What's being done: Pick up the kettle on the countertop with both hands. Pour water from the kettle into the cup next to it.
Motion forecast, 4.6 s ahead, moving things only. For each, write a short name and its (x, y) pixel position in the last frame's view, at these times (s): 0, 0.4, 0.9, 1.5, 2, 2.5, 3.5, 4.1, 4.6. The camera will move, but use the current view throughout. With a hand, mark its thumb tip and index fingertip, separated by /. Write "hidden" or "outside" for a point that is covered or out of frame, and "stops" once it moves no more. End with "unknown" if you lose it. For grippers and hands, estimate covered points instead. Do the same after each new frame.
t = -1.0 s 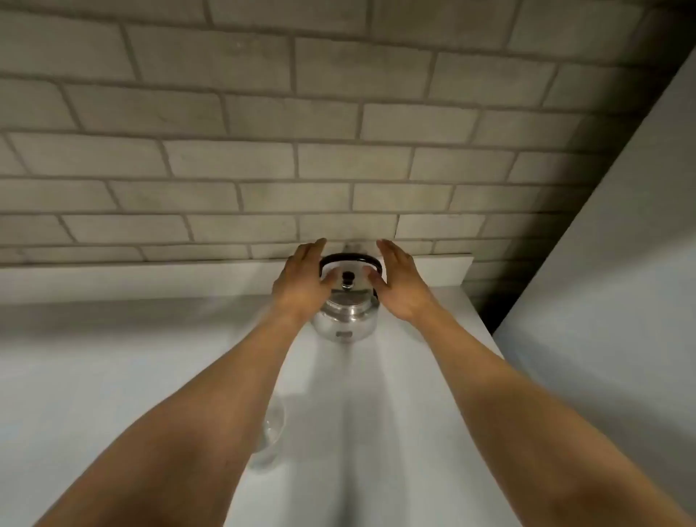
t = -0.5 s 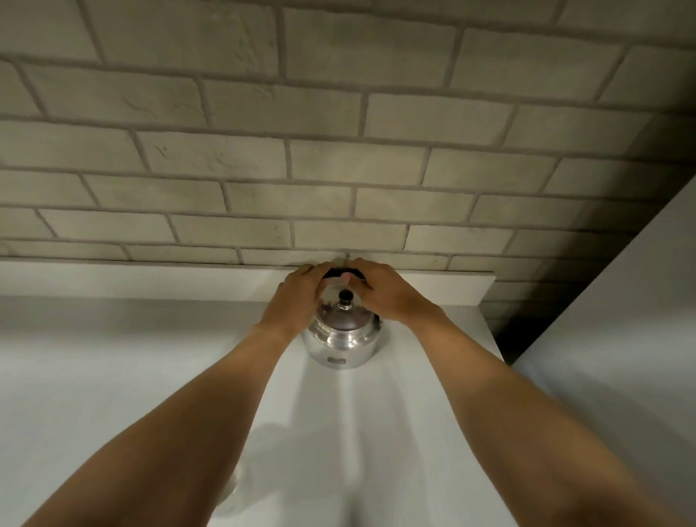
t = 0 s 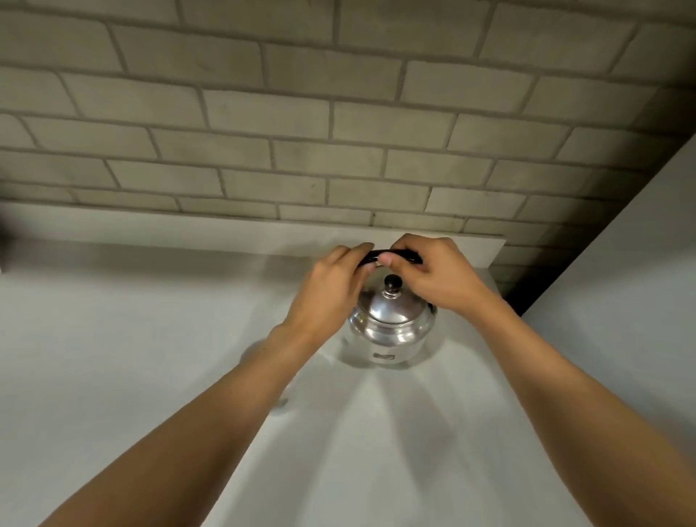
silver kettle with black handle: (390, 312) (397, 366) (393, 377) (381, 371) (392, 366) (396, 360) (396, 356) (390, 348) (386, 347)
left hand: (369, 263)/(371, 243) (385, 396)/(386, 357) (380, 398)/(378, 354) (355, 391)/(348, 350) (358, 384)/(350, 342) (360, 379)/(350, 337) (358, 376)/(347, 336) (352, 371)/(343, 332) (348, 374)/(339, 334)
right hand: (383, 252)/(388, 260) (392, 300)/(394, 303) (353, 307)/(360, 299) (286, 310)/(302, 304) (272, 311)/(293, 303) (265, 315)/(287, 307) (258, 321)/(288, 306) (254, 315)/(297, 304) (252, 318)/(285, 306)

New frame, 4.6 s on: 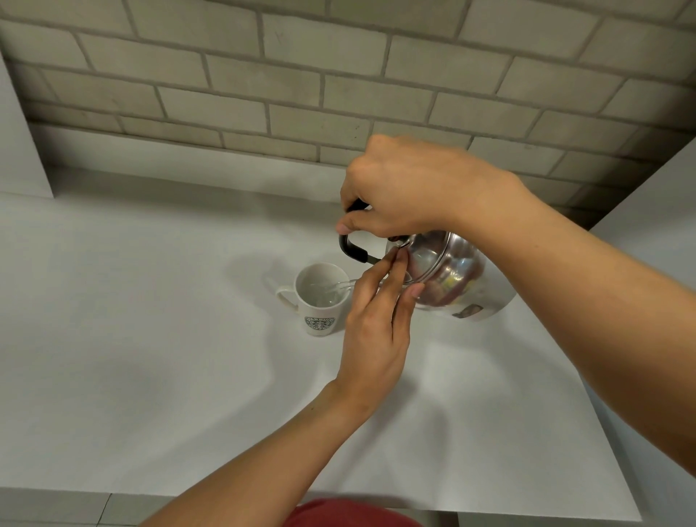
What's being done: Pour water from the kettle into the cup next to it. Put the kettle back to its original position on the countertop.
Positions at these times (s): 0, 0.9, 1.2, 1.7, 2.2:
silver kettle with black handle: (447, 262) (440, 272) (433, 277) (441, 291) (426, 230)
left hand: (410, 284)/(400, 252) (403, 291)/(396, 257) (411, 294)/(405, 262) (409, 237)/(414, 207) (404, 182)/(409, 167)
right hand: (334, 225)/(358, 220) (342, 217)/(355, 217) (378, 209)/(380, 208) (437, 224)/(430, 215) (470, 194)/(462, 172)

